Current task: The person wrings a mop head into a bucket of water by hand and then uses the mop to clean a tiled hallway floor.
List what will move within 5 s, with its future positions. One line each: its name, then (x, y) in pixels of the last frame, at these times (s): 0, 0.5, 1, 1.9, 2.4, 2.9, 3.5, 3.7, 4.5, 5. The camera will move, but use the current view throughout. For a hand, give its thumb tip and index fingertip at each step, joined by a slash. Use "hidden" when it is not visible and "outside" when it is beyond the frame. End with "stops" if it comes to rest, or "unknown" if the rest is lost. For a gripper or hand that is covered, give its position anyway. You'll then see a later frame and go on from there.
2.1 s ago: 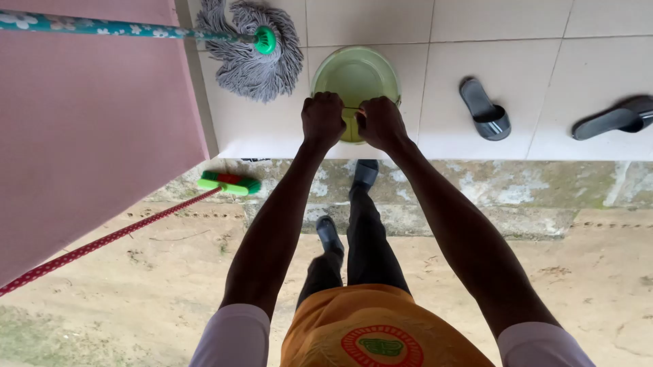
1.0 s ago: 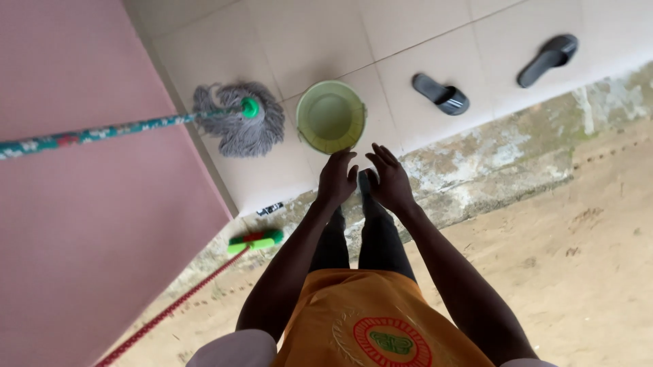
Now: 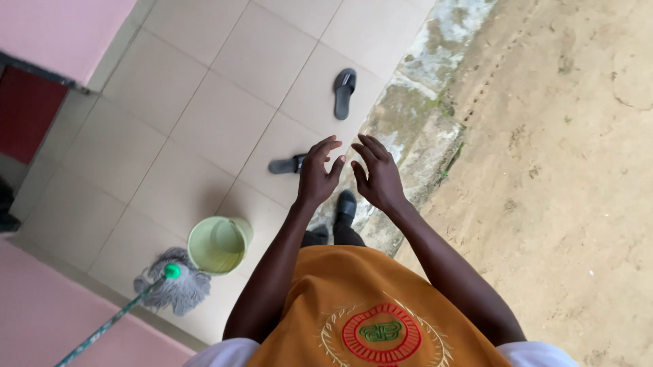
left hand: (344, 155)/(340, 143) (375, 115)/(373, 101) (404, 77)/(403, 62) outside outside outside outside (471, 58)/(481, 72) (278, 154)/(268, 172) (51, 207)/(38, 222)
right hand: (355, 164)/(355, 146) (385, 142)/(387, 124) (406, 97)/(414, 77) outside outside outside outside (469, 37)/(507, 37) (234, 117)/(238, 148) outside

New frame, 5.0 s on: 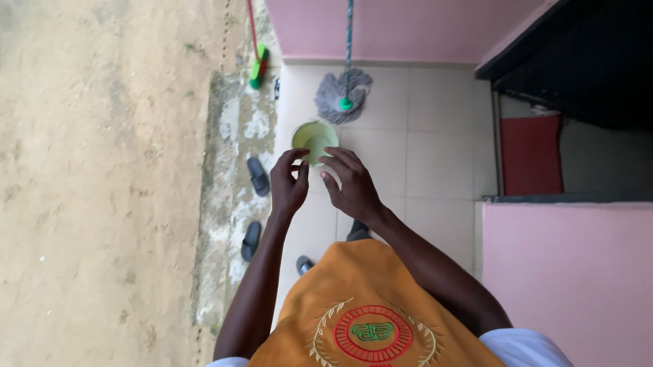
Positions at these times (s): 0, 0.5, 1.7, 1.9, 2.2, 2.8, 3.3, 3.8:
string mop with teal floral handle: (346, 96) (346, 96) (342, 75) (341, 79) (335, 94) (332, 90) (342, 111) (331, 140)
left hand: (305, 162)/(308, 151) (364, 83)/(365, 75) outside outside outside outside (302, 58)/(294, 70) (296, 64)/(291, 65)
right hand: (324, 174)/(321, 160) (385, 82)/(384, 68) outside outside outside (341, 38)/(327, 30) (306, 20)/(298, 26) (282, 28)/(260, 21)

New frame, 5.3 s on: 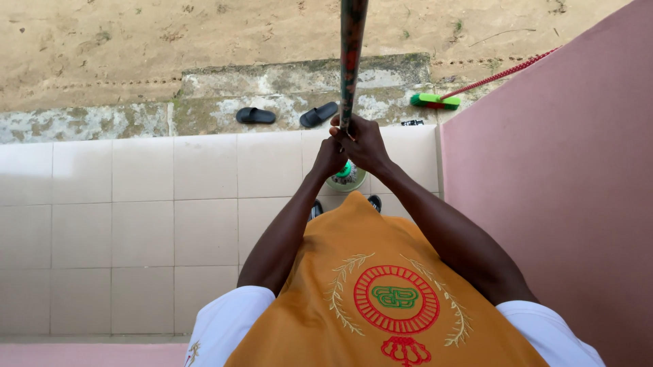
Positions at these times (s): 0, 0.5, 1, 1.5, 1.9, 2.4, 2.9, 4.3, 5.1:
light green bucket: (346, 179) (346, 179) (346, 179) (346, 179) (346, 179) (346, 179) (346, 179) (272, 162) (252, 163)
string mop with teal floral handle: (344, 163) (348, 163) (355, 155) (345, 157) (341, 152) (328, 171) (328, 170) (243, 176) (218, 177)
left hand: (347, 147)/(348, 144) (351, 153)/(353, 148) (351, 167)/(358, 157) (352, 144)/(357, 138) (351, 159)/(350, 155) (333, 173)/(331, 166) (324, 190)/(317, 182) (243, 195)/(241, 193) (221, 187)/(221, 187)
right hand: (332, 130)/(335, 125) (345, 154)/(344, 128) (347, 162)/(343, 152) (328, 144)/(331, 114) (337, 156)/(333, 145) (343, 170)/(343, 139) (368, 175)/(370, 164) (275, 174)/(284, 170) (259, 145)/(257, 138)

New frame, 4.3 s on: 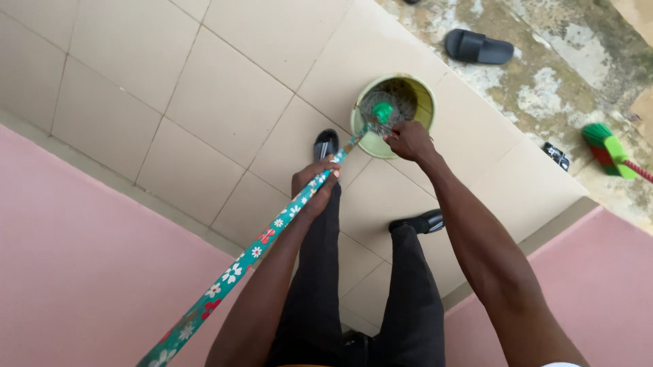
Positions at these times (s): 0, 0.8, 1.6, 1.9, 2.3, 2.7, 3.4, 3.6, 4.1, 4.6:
light green bucket: (394, 115) (359, 82) stops
string mop with teal floral handle: (356, 140) (314, 102) (342, 117) (345, 120) (351, 118) (351, 120) (351, 142) (349, 155) (337, 162) (360, 156)
left hand: (336, 172)/(336, 165) (309, 126)/(308, 123) (352, 144)/(361, 150) (357, 79)/(339, 95) (334, 69)/(367, 85) (343, 71)/(370, 99) (353, 86)/(371, 92) (340, 91)/(368, 88) (319, 112)/(347, 111) (375, 122)/(353, 114)
right hand: (385, 137)/(400, 142) (398, 73)/(406, 62) (338, 133)/(332, 139) (337, 160)/(331, 157) (341, 156)/(329, 170) (344, 153)/(332, 173) (368, 154)/(357, 169) (382, 116)/(372, 117) (383, 88)/(365, 70) (366, 87)/(366, 85)

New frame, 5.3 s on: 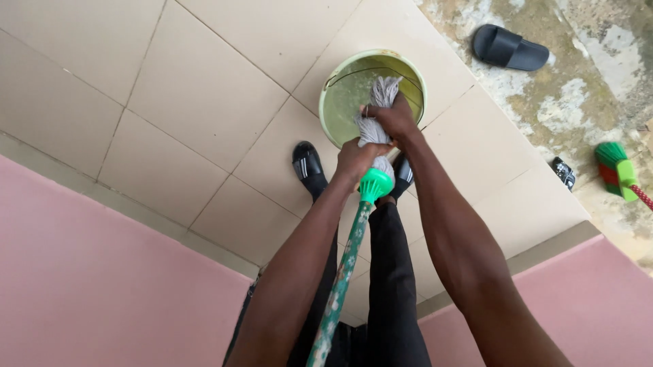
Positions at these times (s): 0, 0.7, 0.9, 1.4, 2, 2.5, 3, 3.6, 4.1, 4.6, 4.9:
string mop with teal floral handle: (368, 201) (365, 216) (360, 220) (360, 222) (361, 196) (362, 192) (363, 199) (363, 217) (367, 241) (372, 243) (373, 231)
left hand: (389, 145)/(381, 146) (357, 150)/(396, 152) (351, 151)/(388, 152) (371, 177)/(374, 184) (384, 165)/(367, 156) (383, 159)/(367, 155) (382, 169)/(366, 164) (380, 185)/(361, 177) (388, 215)/(368, 204) (393, 226)/(364, 205) (397, 237)/(354, 195)
right hand: (368, 111)/(383, 95) (415, 116)/(390, 82) (398, 122)/(389, 94) (369, 120)/(372, 118) (368, 114)/(367, 106) (369, 112)/(370, 109) (362, 89)/(375, 111) (377, 94)/(380, 118) (368, 121)/(377, 135) (358, 121)/(373, 145) (368, 110)/(364, 132)

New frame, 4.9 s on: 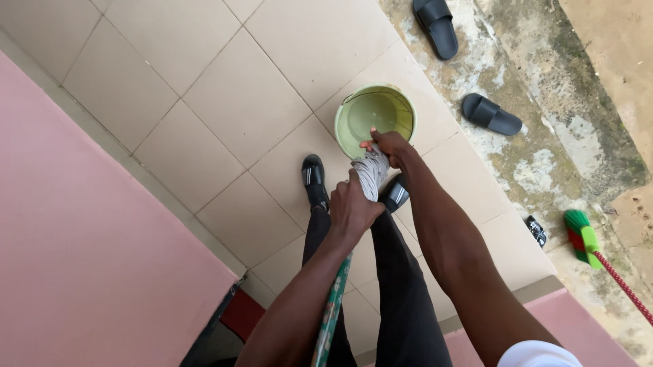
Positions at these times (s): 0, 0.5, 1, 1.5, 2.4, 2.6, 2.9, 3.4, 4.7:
string mop with teal floral handle: (359, 216) (351, 214) (371, 205) (357, 233) outside outside outside outside outside
left hand: (377, 209)/(350, 172) (376, 180)/(361, 161) (397, 177)/(376, 154) (490, 182)/(466, 164) outside outside outside outside outside
right hand: (371, 127)/(366, 144) (388, 150)/(398, 127) (358, 259)/(346, 263) (355, 227)/(344, 232) (394, 344)/(376, 333) outside outside outside outside

